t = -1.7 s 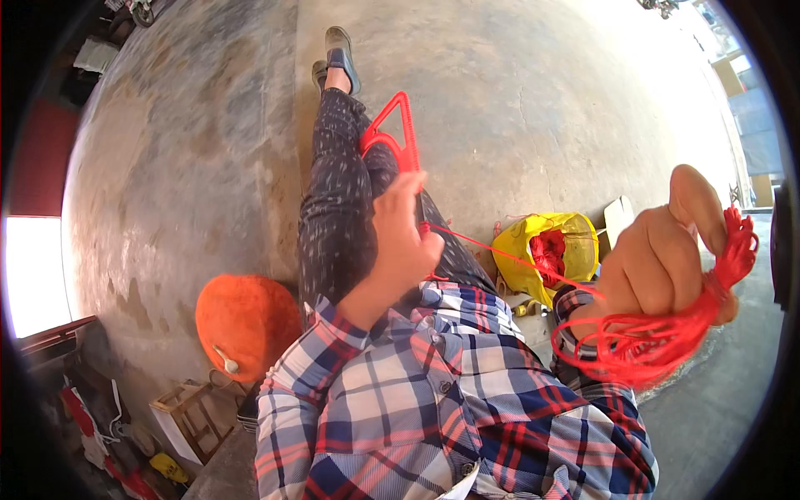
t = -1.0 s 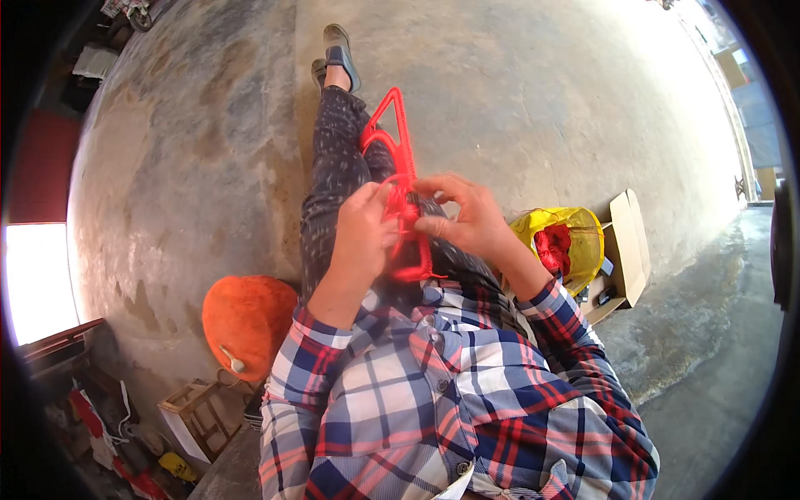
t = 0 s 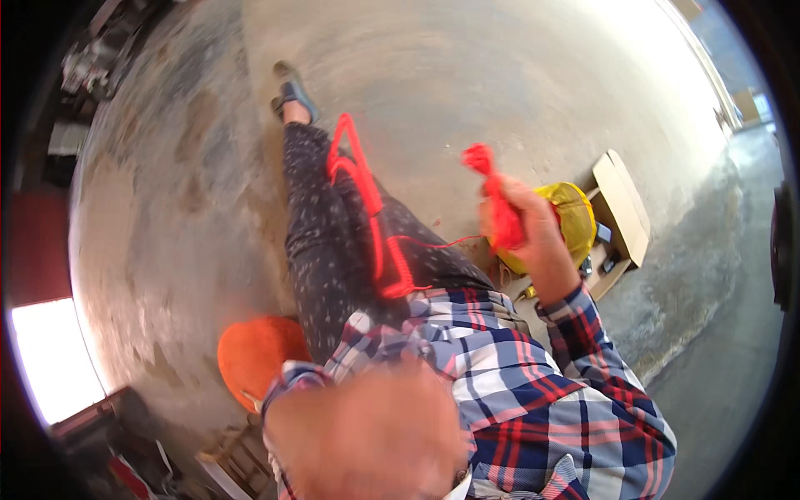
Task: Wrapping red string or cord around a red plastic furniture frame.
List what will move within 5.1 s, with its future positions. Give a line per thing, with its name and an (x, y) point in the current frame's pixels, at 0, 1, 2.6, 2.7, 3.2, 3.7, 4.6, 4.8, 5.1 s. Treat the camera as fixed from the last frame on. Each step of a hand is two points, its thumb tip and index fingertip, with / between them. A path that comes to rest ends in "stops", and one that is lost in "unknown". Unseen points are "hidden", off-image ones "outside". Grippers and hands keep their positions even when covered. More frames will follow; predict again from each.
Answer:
red cord-wrapped hanger frame: (371, 203) (371, 203) (386, 201) (387, 201) (381, 199) (386, 199) stops
bundle of red cord: (498, 200) (344, 236) (487, 206) (507, 202) (488, 194) (434, 230) stops
left hand: (347, 497)/(357, 483) (362, 246)/(364, 238) (394, 238)/(400, 213) (391, 237)/(395, 210) (384, 244)/(382, 223) (395, 237)/(392, 231) stops
right hand: (510, 178)/(488, 184) (423, 198)/(410, 196) (475, 210)/(454, 178) (485, 184)/(468, 159) (477, 174)/(470, 173) (421, 219)/(412, 218) (419, 228)/(416, 232) stops

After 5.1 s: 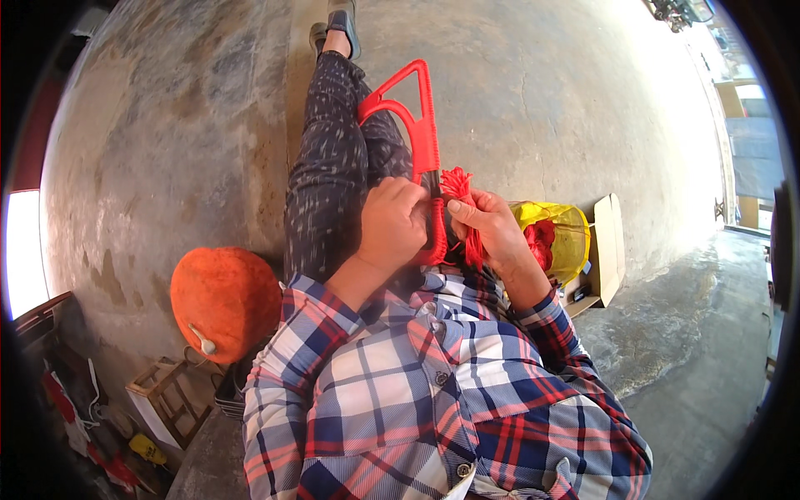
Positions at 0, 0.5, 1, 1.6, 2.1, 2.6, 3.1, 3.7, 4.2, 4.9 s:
left hand: (422, 202)/(422, 195) (436, 202)/(428, 187) (420, 200)/(411, 179) (425, 202)/(427, 197) (403, 197)/(405, 192) (413, 208)/(414, 201) (415, 206)/(418, 201) (407, 215)/(412, 204) (406, 167)/(403, 157) (425, 208)/(425, 184)

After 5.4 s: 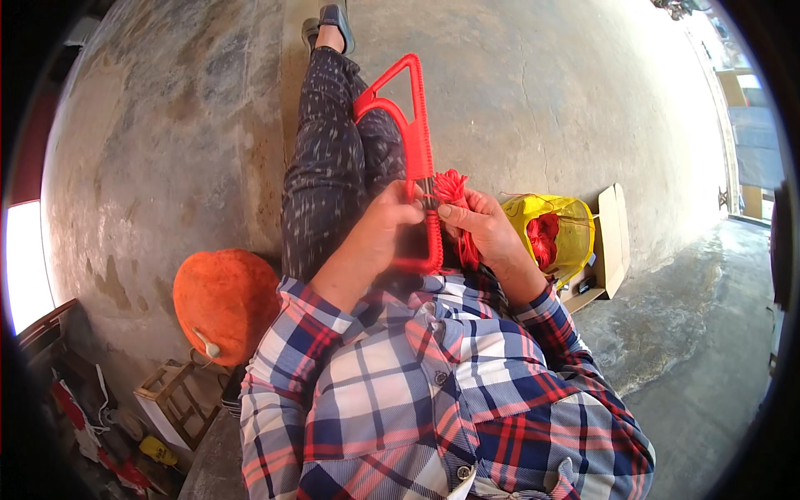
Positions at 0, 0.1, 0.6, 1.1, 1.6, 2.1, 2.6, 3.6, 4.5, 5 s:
red cord-wrapped hanger frame: (419, 162) (417, 162) (420, 162) (415, 160) (418, 160) (415, 159) (416, 161) (418, 163) (421, 143) (409, 157)
bundle of red cord: (459, 215) (457, 214) (457, 211) (454, 210) (455, 209) (453, 208) (459, 212) (487, 210) (689, 321) (435, 219)
left hand: (419, 216)/(422, 191) (417, 214)/(421, 190) (419, 210)/(423, 186) (410, 206)/(407, 192) (411, 202)/(416, 198) (413, 206)/(418, 178) (414, 212)/(424, 189) (422, 205)/(428, 191) (424, 206)/(422, 158) (395, 188)/(387, 198)
right hand: (442, 206)/(434, 205) (441, 205)/(433, 204) (441, 202)/(434, 199) (439, 200)/(432, 195) (439, 197)/(432, 195) (437, 198)/(431, 191) (445, 199)/(440, 200) (471, 197)/(460, 193) (736, 346)/(726, 327) (432, 211)/(423, 189)

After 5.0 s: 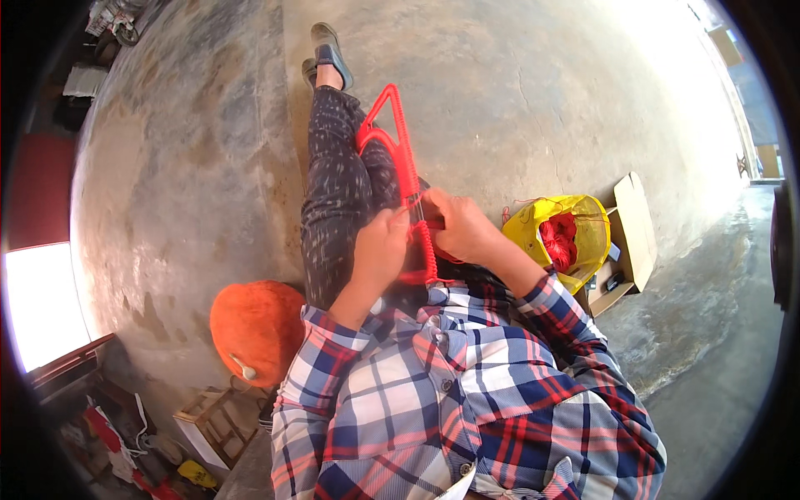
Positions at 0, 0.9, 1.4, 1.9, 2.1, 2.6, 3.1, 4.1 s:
bundle of red cord: (440, 237) (734, 238) (468, 254) (417, 227) (446, 199) (558, 207) (478, 249) (412, 221)
left hand: (400, 212)/(395, 222) (405, 199)/(404, 188) (460, 247)/(463, 223) (393, 232)/(399, 227) (400, 211)/(400, 205) (419, 222)/(429, 203) (419, 219)/(427, 206) (396, 196)/(399, 209)
right hand: (436, 230)/(425, 211) (747, 236)/(737, 236) (500, 228)/(475, 249) (425, 221)/(418, 212) (454, 208)/(446, 197) (558, 169)/(557, 173) (458, 257)/(466, 250) (426, 221)/(427, 198)

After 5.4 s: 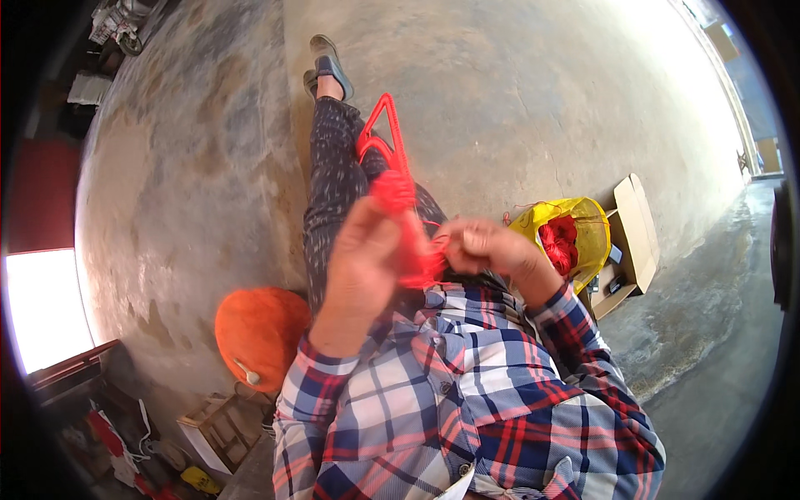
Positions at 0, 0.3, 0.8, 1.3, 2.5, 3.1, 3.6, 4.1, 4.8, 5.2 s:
red cord-wrapped hanger frame: (399, 172) (404, 191) (409, 188) (406, 173) (405, 187) (399, 180) (403, 187) (410, 189) (405, 187) (396, 184)
bundle of red cord: (408, 229) (406, 230) (563, 202) (687, 302) (595, 186) (434, 235) (416, 220) (574, 254) (446, 232) (399, 217)
left hand: (397, 221)/(401, 198) (400, 233)/(401, 223) (411, 219)/(420, 203) (414, 216)/(408, 190) (406, 208)/(408, 196) (438, 239)/(439, 213) (401, 227)/(401, 210) (413, 217)/(421, 201) (386, 200)/(383, 210) (385, 198)/(383, 208)
right hand: (461, 228)/(445, 250) (427, 224)/(421, 214) (587, 152)/(560, 172) (710, 296)/(669, 269) (618, 155)/(592, 177) (459, 234)/(433, 260) (427, 225)/(424, 217) (615, 225)/(571, 213) (468, 230)/(456, 221) (417, 225)/(415, 205)

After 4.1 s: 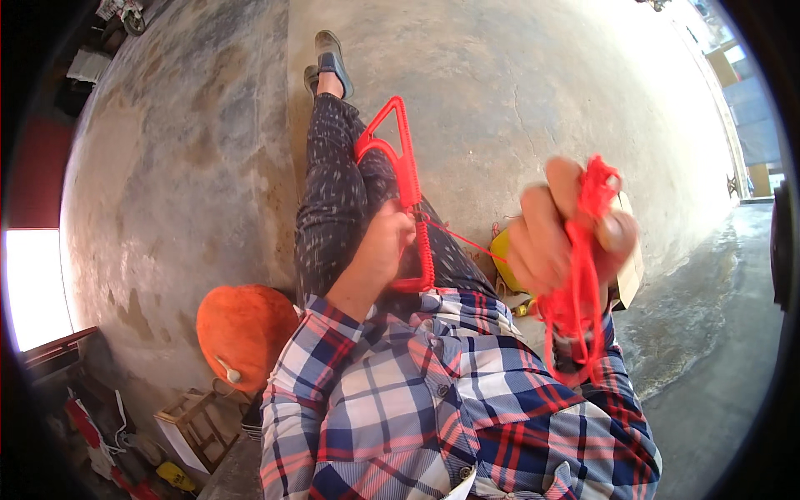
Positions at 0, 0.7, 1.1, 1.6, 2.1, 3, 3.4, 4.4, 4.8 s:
red cord-wrapped hanger frame: (409, 192) (403, 190) (397, 186) (406, 188) (399, 177) (404, 190) (413, 196) (417, 195) (407, 175)
bundle of red cord: (582, 262) (447, 237) (398, 219) (593, 196) (581, 222) (439, 205) (567, 203) (516, 253) (557, 266)
left hand: (411, 220)/(419, 205) (385, 201)/(380, 211) (386, 199)/(382, 208) (395, 195)/(396, 191) (427, 218)/(407, 187) (393, 217)/(394, 203) (415, 223)/(426, 207) (415, 220)/(425, 207) (416, 208)/(413, 188)
right hand: (622, 238)/(580, 224) (468, 236)/(457, 226) (416, 228)/(415, 208) (615, 152)/(586, 163) (601, 193)/(583, 190) (464, 205)/(465, 202) (561, 177)/(559, 169) (505, 261)/(506, 249) (546, 283)/(537, 248)

